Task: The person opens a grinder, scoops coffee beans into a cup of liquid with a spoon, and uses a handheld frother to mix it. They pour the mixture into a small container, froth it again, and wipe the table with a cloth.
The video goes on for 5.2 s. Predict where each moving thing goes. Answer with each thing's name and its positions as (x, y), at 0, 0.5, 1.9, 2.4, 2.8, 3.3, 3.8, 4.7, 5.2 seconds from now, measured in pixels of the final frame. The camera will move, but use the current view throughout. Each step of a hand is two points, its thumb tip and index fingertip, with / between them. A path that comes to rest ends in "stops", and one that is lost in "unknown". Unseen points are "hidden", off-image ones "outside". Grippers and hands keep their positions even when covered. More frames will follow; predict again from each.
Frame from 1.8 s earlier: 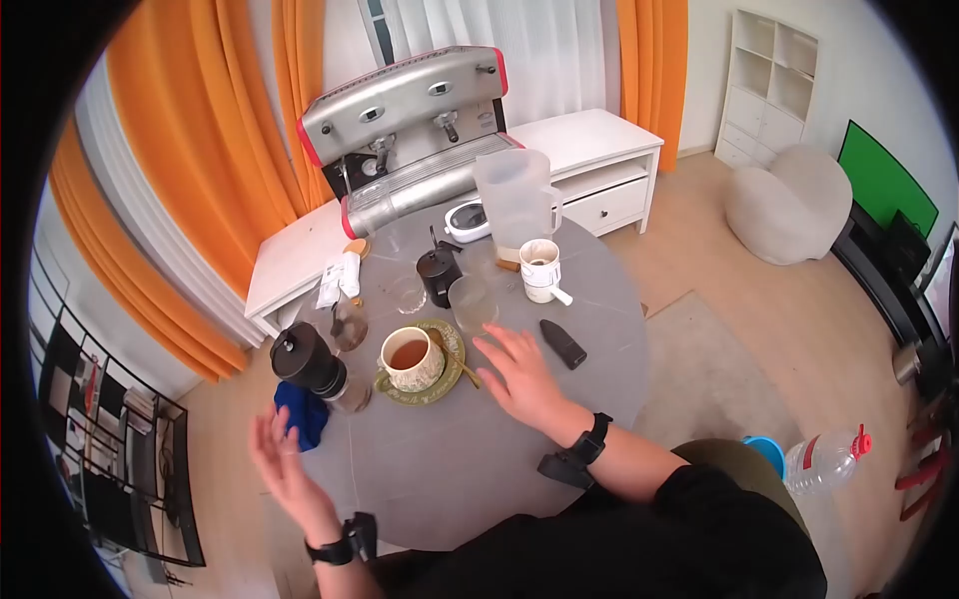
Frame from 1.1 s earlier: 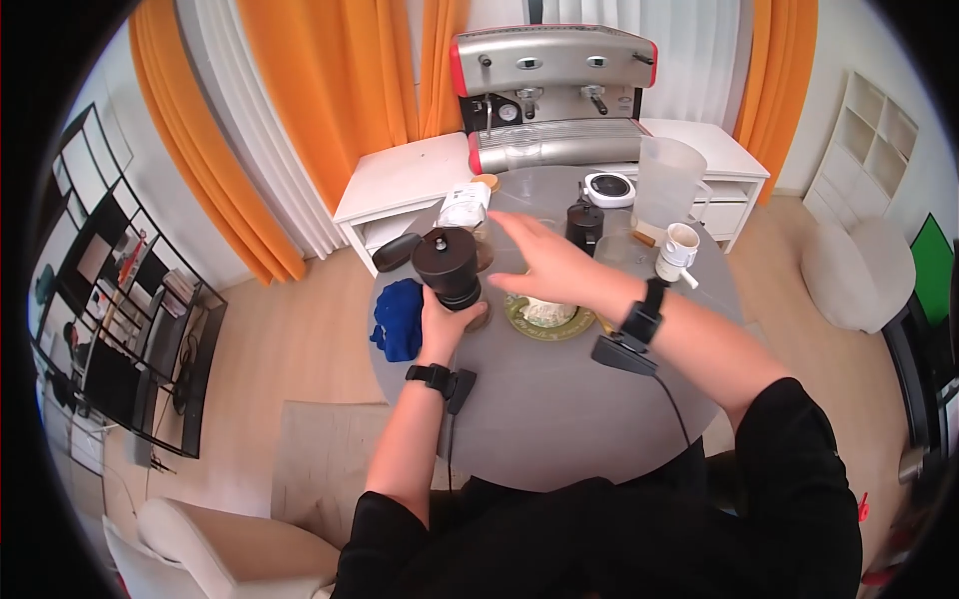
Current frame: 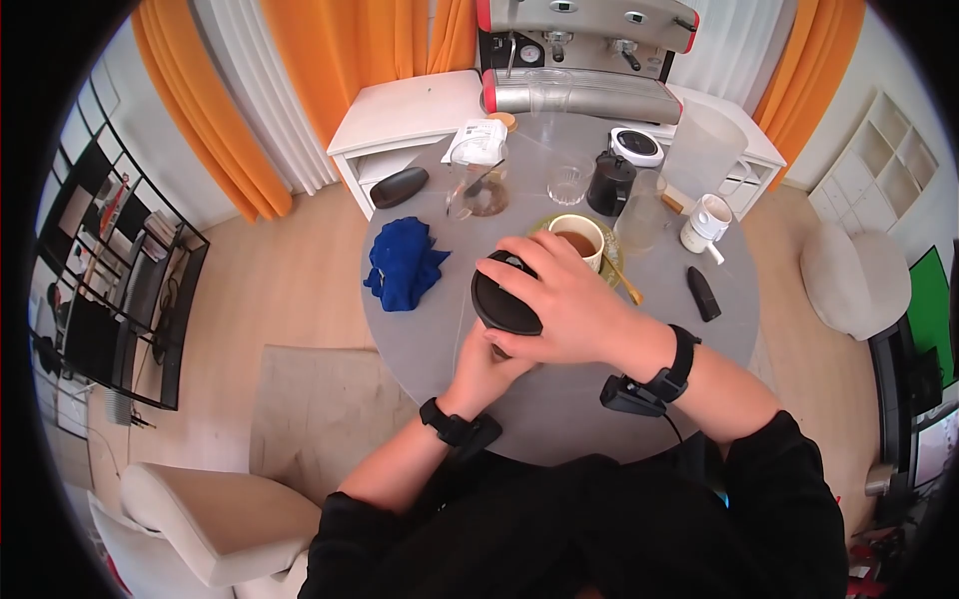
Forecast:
black coffee grinder hopper body: (508, 304) (534, 321) (555, 324) (549, 324) (548, 324) (549, 323) (550, 324) (545, 320) (535, 321)
round black grinder lid: (509, 292) (669, 288) (661, 336) stops
clear glass grinder jar: (502, 350) hidden (522, 359) hidden hidden hidden hidden hidden hidden
black spoon: (481, 181) (481, 181) (490, 199) (498, 182) (487, 183) (486, 182) (528, 148) (505, 141) (495, 185)
left hand: (537, 354)/(520, 302) (540, 371)/(534, 314) (543, 382)/(544, 309) (542, 380)/(544, 316) (542, 376)/(548, 327) (542, 377)/(548, 328) (542, 380)/(544, 315) (543, 381)/(547, 321) (541, 380)/(548, 331)
right hand: (501, 328)/(488, 261) (653, 309)/(662, 259) (495, 167)/(501, 177) (512, 154)/(511, 158) (496, 155)/(498, 157) (496, 161)/(500, 163) (577, 129)/(569, 132) (523, 120)/(530, 124) (657, 278)/(672, 250)

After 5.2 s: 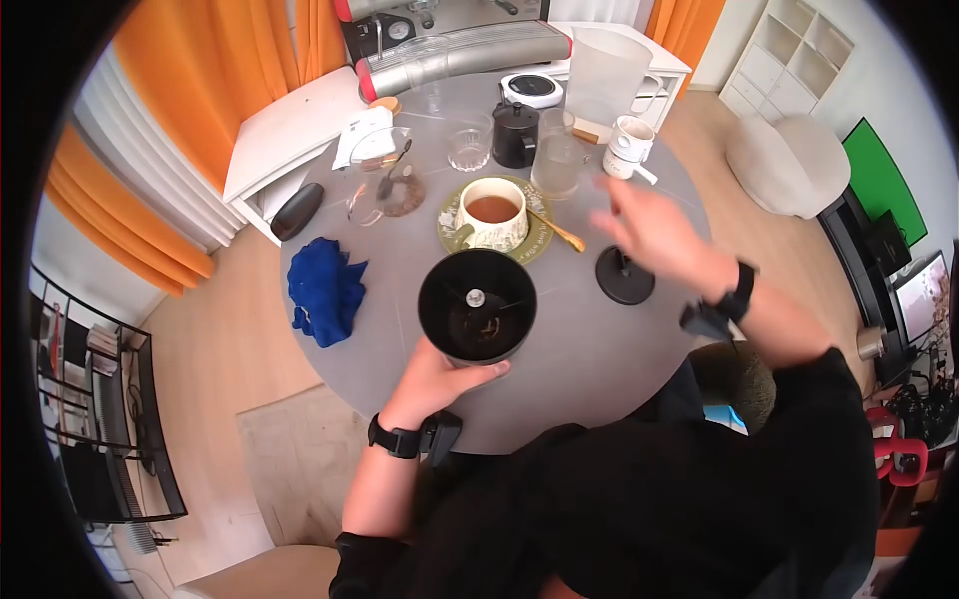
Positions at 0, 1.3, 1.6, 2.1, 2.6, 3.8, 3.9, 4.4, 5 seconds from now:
black coffee grinder hopper body: (477, 307) (479, 318) (482, 315) (485, 315) stops
round black grinder lid: (625, 274) (454, 322) (478, 298) (479, 298) (479, 300) (485, 308) (485, 307) (480, 314) (483, 303)
small black grinder crank knob: hidden hidden hidden (476, 287) (470, 304) (483, 318) (478, 314) (479, 308) (479, 301)
right hand: (594, 220)/(601, 184) (478, 358)/(440, 271) (517, 270)/(473, 258) (488, 295)/(481, 281) (492, 302)/(480, 288) (513, 298)/(508, 273) (508, 311)/(511, 280) (455, 320)/(501, 278) (471, 288)/(462, 240)

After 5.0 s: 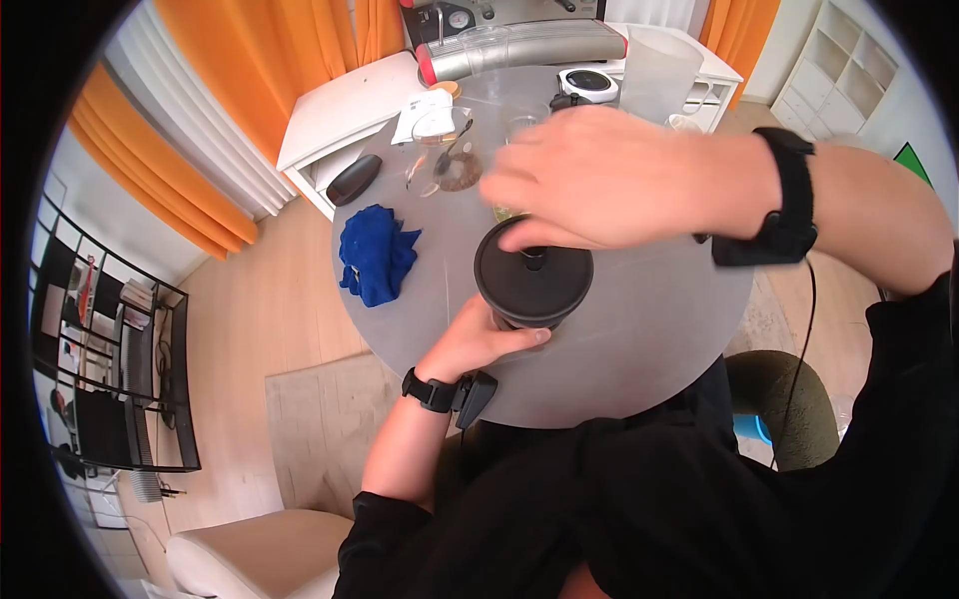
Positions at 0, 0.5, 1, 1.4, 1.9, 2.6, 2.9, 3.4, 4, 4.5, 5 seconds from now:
black coffee grinder hopper body: (533, 291) (529, 295) (528, 301) (532, 300) (526, 304) (533, 298) (522, 297) (496, 288) (541, 311) (538, 317) (542, 308)
round black grinder lid: (533, 267) (529, 275) (528, 281) (532, 279) (526, 285) (534, 275) (522, 273) (497, 267) (540, 289) (540, 301) (544, 287)
clear glass grinder jar: hidden (522, 333) (524, 339) hidden hidden (528, 342) (531, 345) (535, 349) stops
small black grinder crank knob: (533, 255) hidden hidden hidden hidden (531, 257) hidden hidden hidden hidden (552, 278)
left hand: (547, 335)/(541, 284) (544, 335)/(538, 282) (541, 344)/(538, 285) (538, 350)/(537, 285) (552, 343)/(545, 286) (548, 344)/(543, 290) (548, 345)/(540, 282) (547, 340)/(537, 280) (543, 357)/(549, 287) (554, 363)/(553, 291) (552, 361)/(552, 294)
right hand: (527, 241)/(521, 199) (553, 243)/(543, 240) (541, 284)/(538, 247) (524, 310)/(531, 246) (488, 282)/(563, 256) (545, 292)/(571, 245) (525, 290)/(562, 256) (507, 268)/(540, 247) (584, 289)/(569, 275) (528, 279)/(525, 254) (525, 267)/(523, 222)

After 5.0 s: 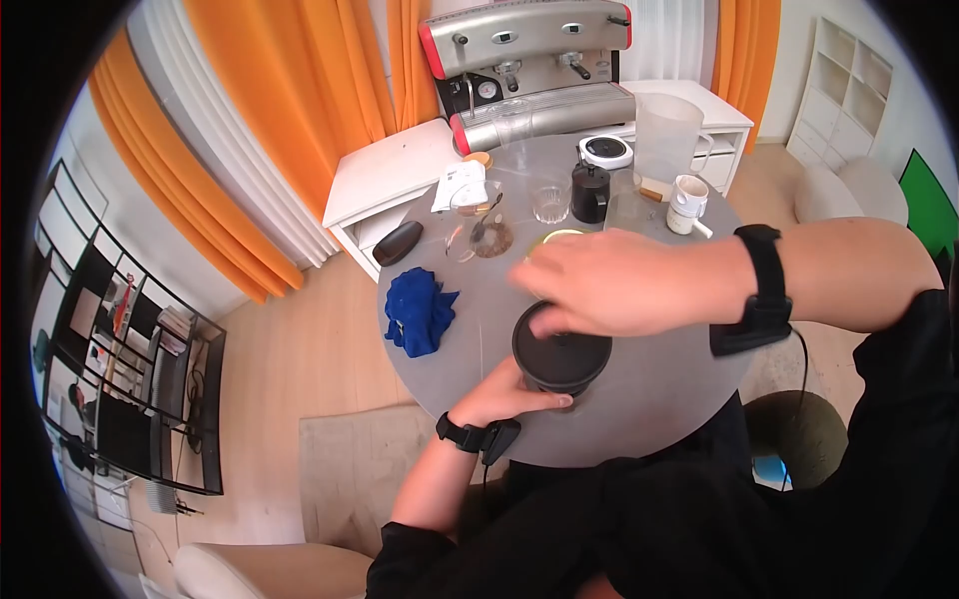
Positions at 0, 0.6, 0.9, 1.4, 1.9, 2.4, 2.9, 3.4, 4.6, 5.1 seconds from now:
black coffee grinder hopper body: (560, 359) (555, 360) (558, 360) (552, 366) (558, 365) (566, 374) (565, 368) (567, 372) (570, 380) (573, 369)
round black grinder lid: (562, 341) (557, 342) (559, 342) (553, 350) (558, 347) (567, 357) (565, 353) (568, 355) (574, 365) (575, 352)
small black grinder crank knob: (559, 331) hidden hidden hidden hidden hidden hidden hidden hidden (577, 344)
left hand: (568, 404)/(569, 347) (567, 405)/(572, 349) (565, 404)/(570, 351) (567, 404)/(567, 344) (566, 406)/(574, 351) (555, 403)/(578, 346) (557, 408)/(577, 349) (559, 411)/(580, 352) (589, 415)/(581, 374) (566, 414)/(582, 352)
right hand: (538, 322)/(536, 288) (555, 348)/(597, 325) (549, 340)/(602, 333) (573, 342)/(554, 315) (545, 343)/(549, 311) (591, 345)/(587, 334) (594, 339)/(588, 324) (578, 357)/(580, 330) (575, 345)/(587, 340) (590, 353)/(590, 327)

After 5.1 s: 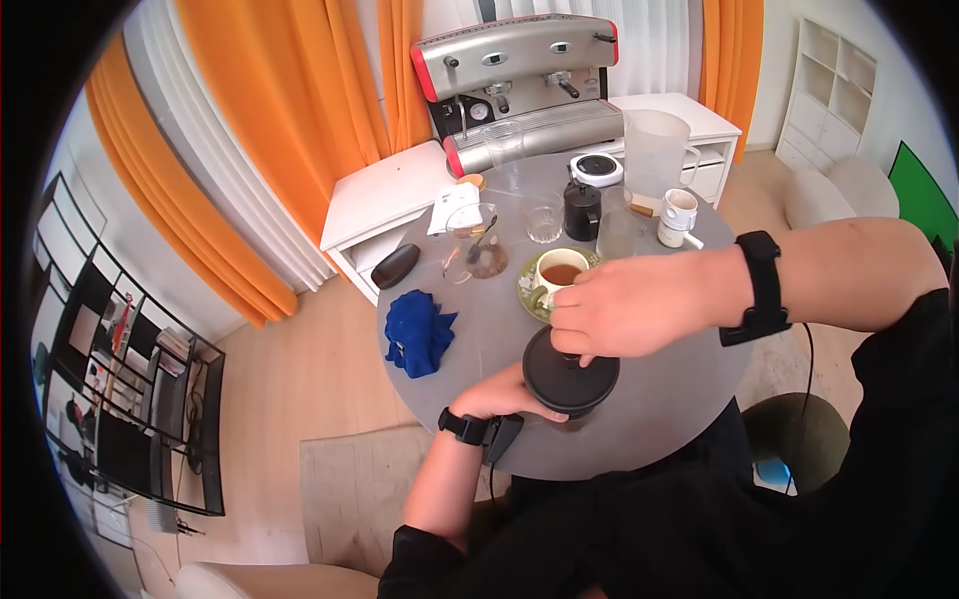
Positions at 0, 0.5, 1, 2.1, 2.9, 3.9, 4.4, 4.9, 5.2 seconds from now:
black coffee grinder hopper body: (569, 382) (560, 373) (575, 374) (578, 377) (572, 378) (592, 377) stops
round black grinder lid: (571, 365) (560, 357) (575, 357) (580, 364) (573, 360) (594, 359) (584, 366) (589, 363) (592, 362)
clear glass grinder jar: (569, 419) (575, 415) (580, 410) hidden (577, 415) (597, 415) hidden hidden hidden
small black grinder crank knob: (571, 356) hidden hidden hidden hidden hidden hidden hidden (601, 356)
left hand: (564, 425)/(577, 366) (586, 420)/(583, 370) (583, 415)/(588, 357) (592, 416)/(587, 366) (589, 418)/(591, 361) (591, 421)/(608, 359) (609, 417)/(606, 363) (615, 411)/(607, 368) (604, 418)/(602, 352)
right hand: (583, 364)/(583, 340) (567, 361)/(598, 343) (610, 372)/(603, 365) (560, 337)/(559, 322) (577, 370)/(608, 346) (618, 371)/(618, 359) (580, 363)/(601, 340) (572, 362)/(594, 309) (577, 418)/(580, 295)

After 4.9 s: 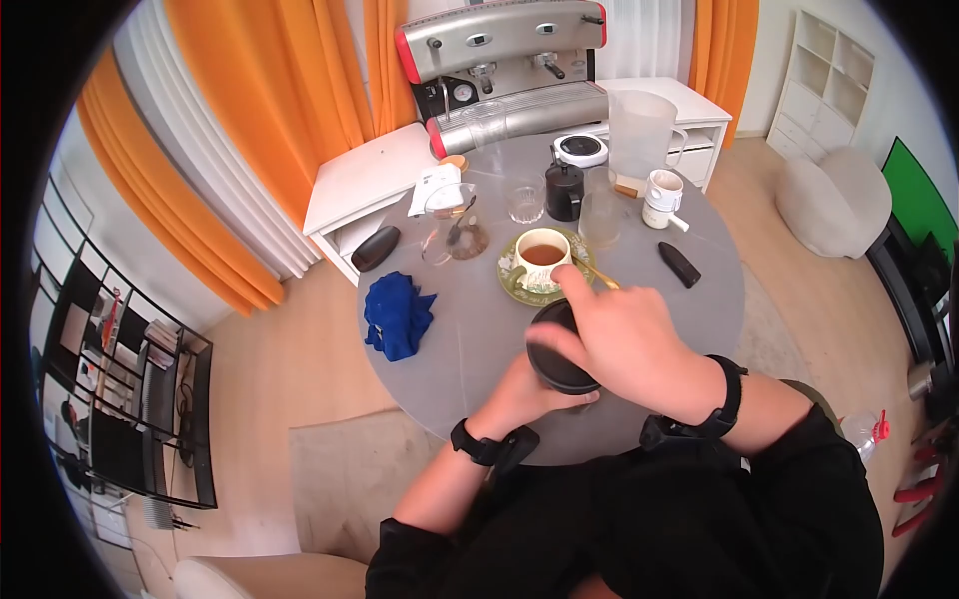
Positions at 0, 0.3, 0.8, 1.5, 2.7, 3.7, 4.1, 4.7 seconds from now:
black coffee grinder hopper body: (565, 361) (567, 359) (569, 358) (601, 308) (615, 261) (666, 258) (674, 279) (491, 214)
round black grinder lid: (568, 346) (571, 344) (572, 342) (631, 267) (655, 212) (689, 234) (680, 265) (491, 189)
clear glass grinder jar: hidden hidden (562, 390) (543, 393) (552, 367) (506, 321) (504, 322) (533, 361)
small black grinder crank knob: hidden (581, 338) (576, 329) (651, 236) (676, 190) (703, 224) (688, 260) (501, 175)
left hand: (594, 396)/(586, 351) (584, 403)/(582, 334) (570, 418)/(582, 345) (490, 370)/(574, 340) (550, 403)/(552, 315) (522, 359)/(488, 288) (510, 348)/(487, 284) (526, 392)/(524, 321)
right hand: (547, 345)/(570, 290) (553, 403)/(554, 274) (579, 390)/(530, 286) (623, 382)/(581, 169) (646, 287)/(650, 119) (662, 272)/(709, 183) (658, 295)/(698, 218) (481, 237)/(488, 137)

